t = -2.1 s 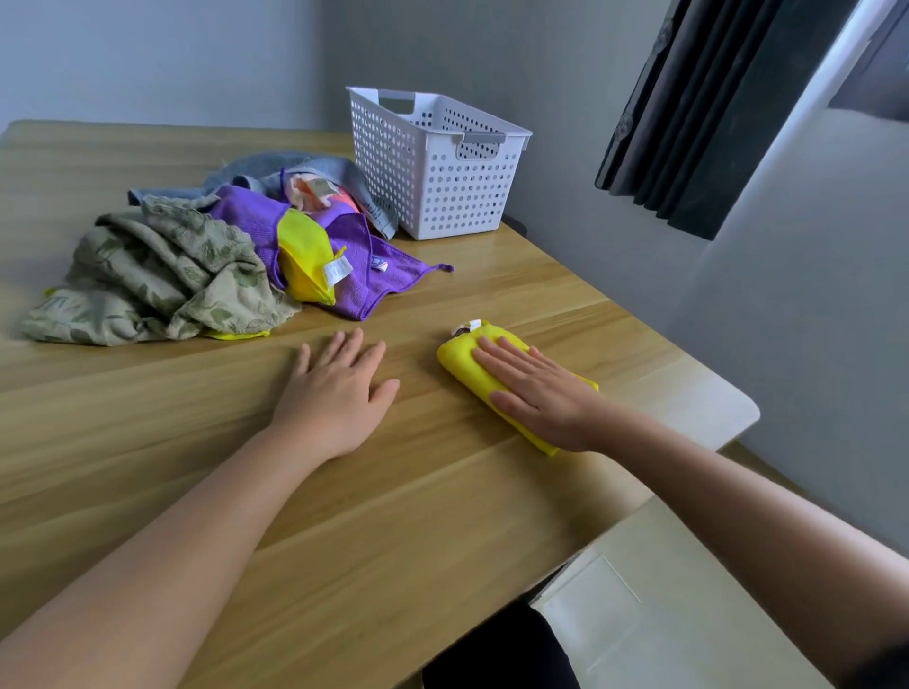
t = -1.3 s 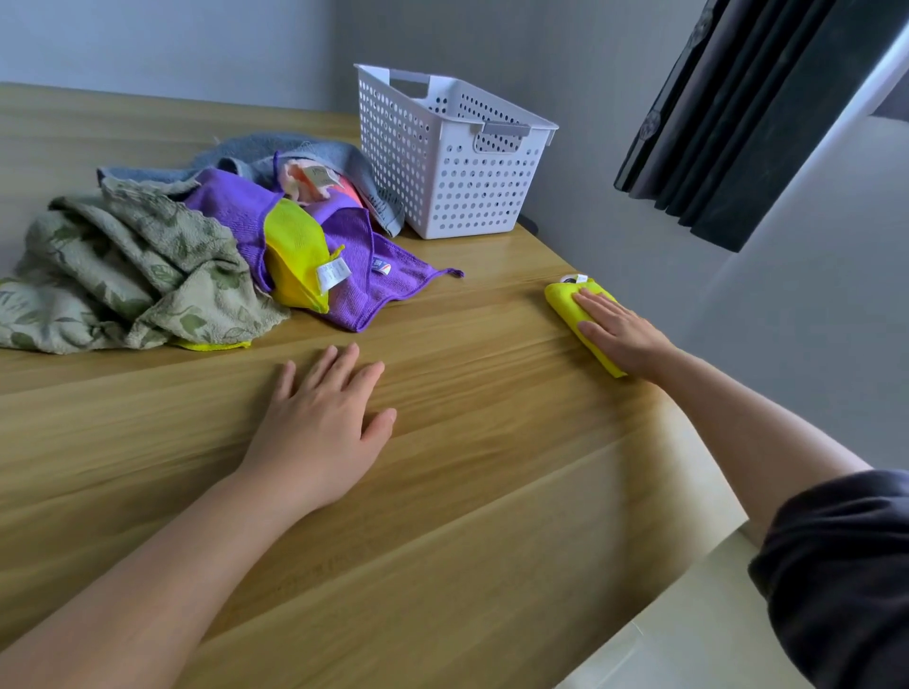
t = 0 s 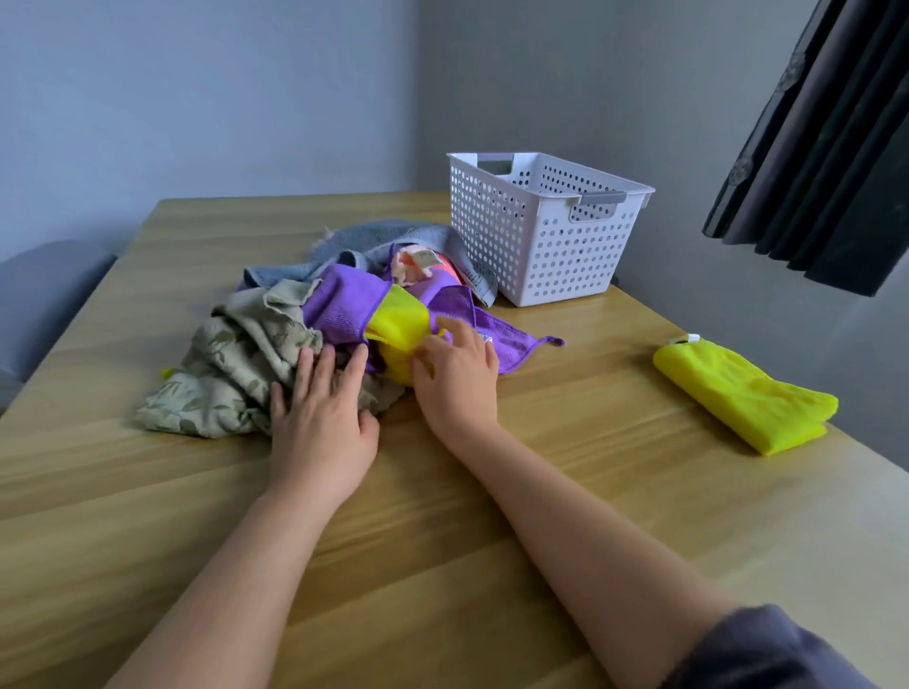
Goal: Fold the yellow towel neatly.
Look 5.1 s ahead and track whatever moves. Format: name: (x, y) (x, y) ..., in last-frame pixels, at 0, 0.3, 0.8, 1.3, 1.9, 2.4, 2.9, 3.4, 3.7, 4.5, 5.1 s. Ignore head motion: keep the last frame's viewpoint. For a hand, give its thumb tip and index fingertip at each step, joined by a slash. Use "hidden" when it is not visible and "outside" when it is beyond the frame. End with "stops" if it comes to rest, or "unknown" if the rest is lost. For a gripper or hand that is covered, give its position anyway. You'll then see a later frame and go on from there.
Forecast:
yellow towel: (398, 327) (432, 321) (466, 391) (491, 415) (791, 344) (867, 455) (661, 461) outside (758, 50) (622, 598) (551, 494)
left hand: (363, 407)/(359, 337) (358, 398)/(335, 342) (495, 465)/(463, 424) (519, 452)/(489, 463) outside unknown
right hand: (415, 360)/(416, 351) (541, 281)/(526, 292) (575, 382)/(563, 394) (618, 391)/(595, 398) outside unknown

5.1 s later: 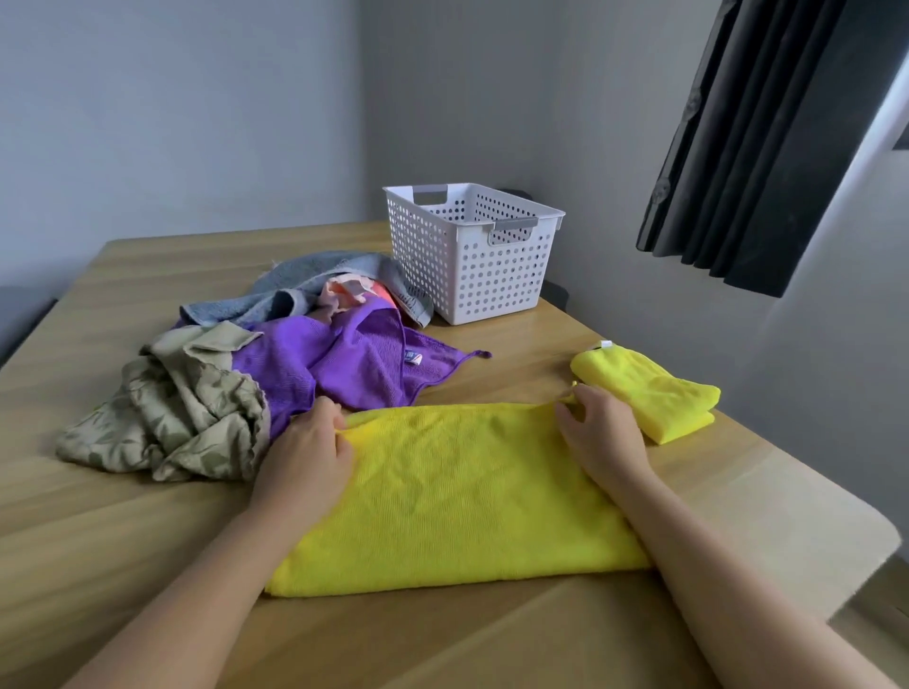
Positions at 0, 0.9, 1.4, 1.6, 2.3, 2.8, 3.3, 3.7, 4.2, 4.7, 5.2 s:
yellow towel: (462, 494) (457, 495) (461, 483) (460, 480) (458, 482) (455, 474) (470, 472) (470, 542) (472, 534) (461, 555) (486, 588)
left hand: (337, 442)/(340, 429) (332, 443)/(336, 433) (335, 403)/(329, 405) (330, 401)/(325, 405) (331, 402)/(333, 394) (321, 381)/(324, 391) (244, 362)/(258, 386) (312, 444)/(299, 454) (448, 506)/(437, 457) (452, 598)/(402, 514) (482, 612)/(435, 501)
right hand: (560, 406)/(570, 416) (553, 421)/(557, 416) (568, 397)/(576, 392) (573, 390)/(578, 385) (575, 388)/(578, 383) (585, 381)/(587, 365) (682, 334)/(681, 339) (591, 424)/(602, 417) (496, 479)/(504, 429) (494, 511)/(480, 450) (503, 553)/(506, 455)

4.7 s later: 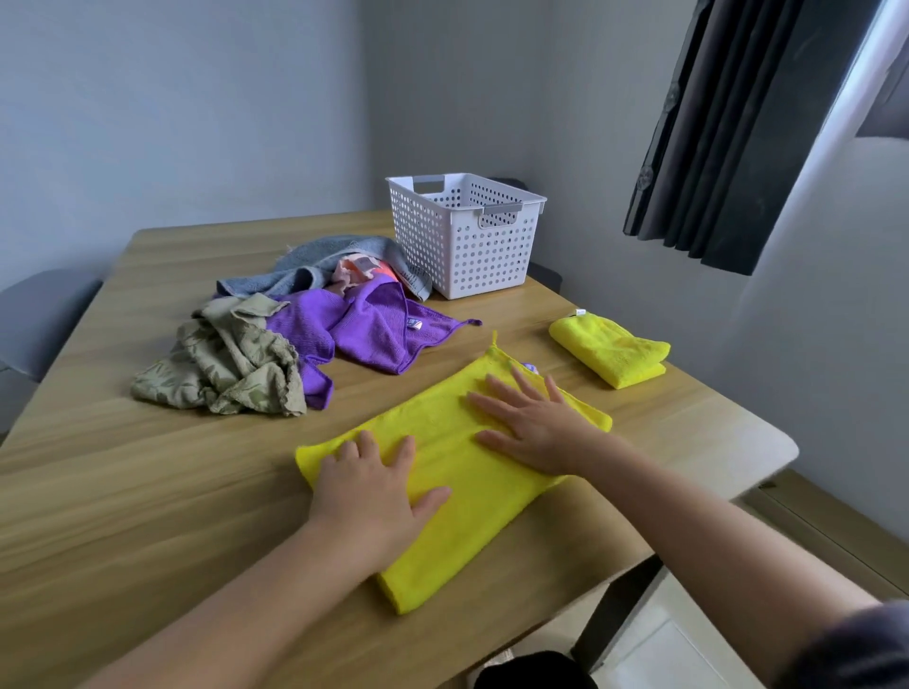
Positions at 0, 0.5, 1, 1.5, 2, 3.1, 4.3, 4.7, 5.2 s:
yellow towel: (452, 462) (470, 480) (475, 485) (467, 515) (480, 502) (436, 451) (502, 531) (505, 541) (488, 490)
left hand: (444, 484)/(406, 433) (464, 483)/(432, 423) (479, 556)/(463, 480) outside/(474, 546) (415, 492)/(403, 514) (429, 437)/(408, 393) outside/(475, 529) (466, 627)/(478, 558) (431, 447)/(415, 484)
right hand: (477, 430)/(467, 388) (481, 448)/(489, 393) (537, 529)/(512, 448) (578, 624)/(534, 560) (577, 463)/(571, 480) (449, 428)/(462, 387) (542, 625)/(504, 541) (569, 583)/(544, 562) (540, 441)/(553, 468)

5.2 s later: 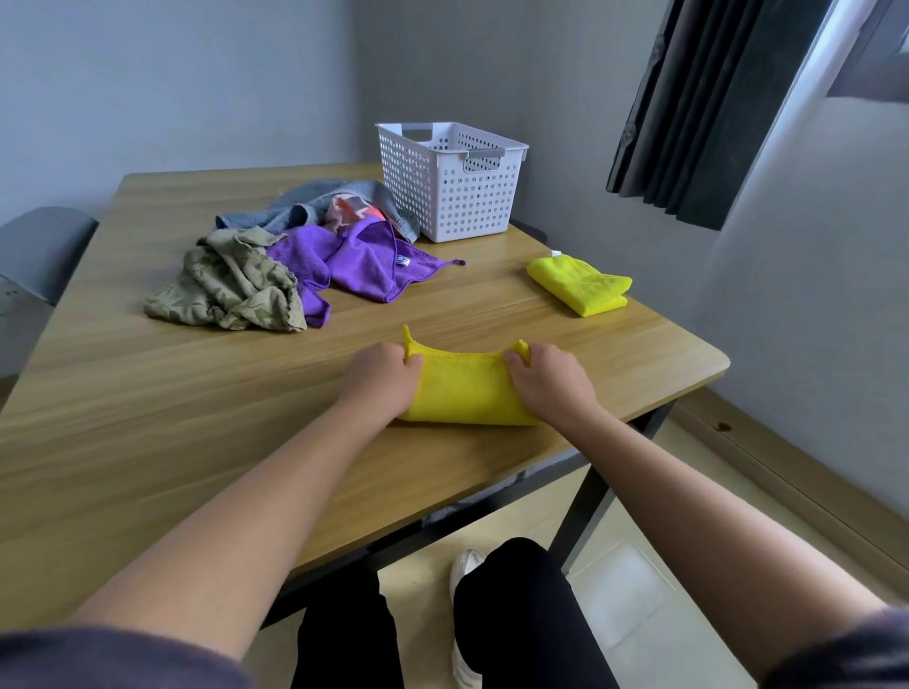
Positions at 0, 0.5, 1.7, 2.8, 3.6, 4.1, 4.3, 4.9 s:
yellow towel: (464, 386) (468, 385) (456, 371) (520, 316) (577, 280) (589, 286) (591, 287) (572, 262)
left hand: (416, 350)/(403, 381) (404, 343)/(393, 347) (399, 338)/(411, 320) (503, 276)/(508, 268) (540, 248)/(537, 241) (590, 263)/(586, 257) (590, 266)/(585, 251) (531, 267)/(520, 237)
right hand: (510, 346)/(520, 371) (526, 348)/(537, 347) (445, 394)/(424, 350) (527, 308)/(525, 294) (609, 271)/(608, 263) (616, 277)/(613, 272) (616, 275)/(616, 271) (598, 258)/(592, 251)

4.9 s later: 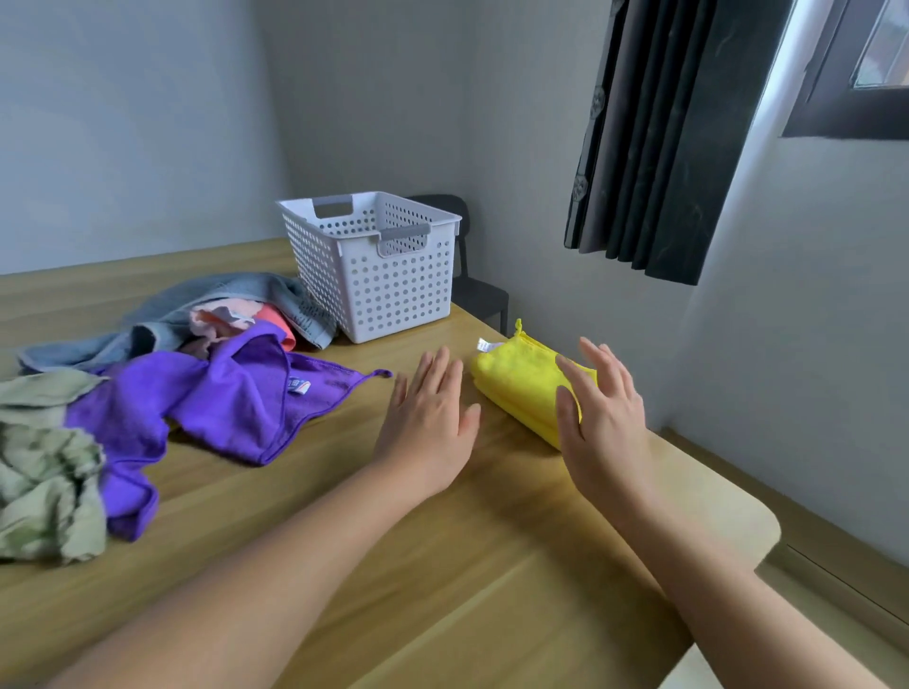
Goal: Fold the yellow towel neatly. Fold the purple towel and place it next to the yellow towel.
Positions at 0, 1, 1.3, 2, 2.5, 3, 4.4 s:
purple towel: (249, 395) (247, 411) (245, 455) (290, 463) (265, 509) (264, 507) (176, 492)
left hand: (473, 395)/(455, 349) (173, 471)/(157, 431) (162, 481)/(152, 443) (225, 491)/(257, 473) (252, 493)/(270, 418) (210, 500)/(169, 520) outside
right hand: (565, 383)/(556, 363) (288, 469)/(274, 460) (316, 551)/(311, 556) (348, 466)/(332, 463) (281, 492)/(247, 456) (304, 452)/(293, 470) (540, 83)/(512, 124)

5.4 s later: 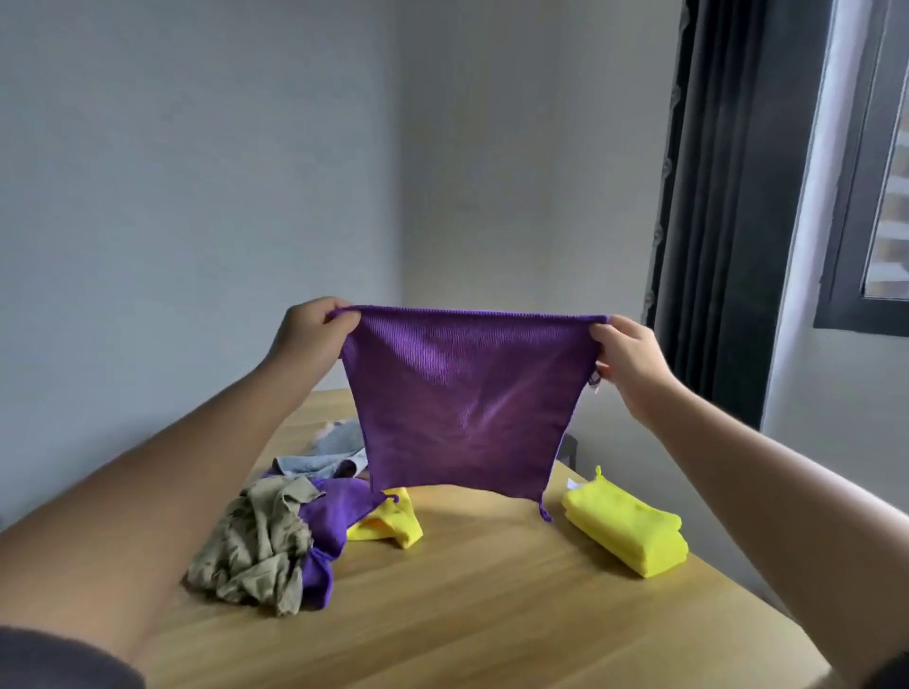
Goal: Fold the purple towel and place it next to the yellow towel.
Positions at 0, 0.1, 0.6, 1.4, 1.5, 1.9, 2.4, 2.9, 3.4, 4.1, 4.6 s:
purple towel: (466, 398) (466, 439) (466, 658) outside outside outside outside (449, 685) (455, 681) (465, 676) (474, 667)
left hand: (356, 313)/(367, 319) (354, 369)/(366, 374) (327, 664)/(339, 675) (339, 629)/(340, 623) (336, 632)/(343, 614) (340, 624)/(345, 611) (334, 607)/(336, 605) (341, 598)/(341, 598) (340, 599)/(334, 595) (346, 609)/(338, 610) (345, 590)/(332, 586)
right hand: (595, 340)/(586, 341) (600, 383)/(590, 383) (612, 633)/(603, 646) (544, 605)/(531, 580) (547, 604)/(524, 562) (538, 596)/(545, 591) (535, 610)/(549, 615) (548, 593)/(557, 597) (552, 577)/(559, 588) (559, 584)/(578, 577) (584, 548)/(582, 540)

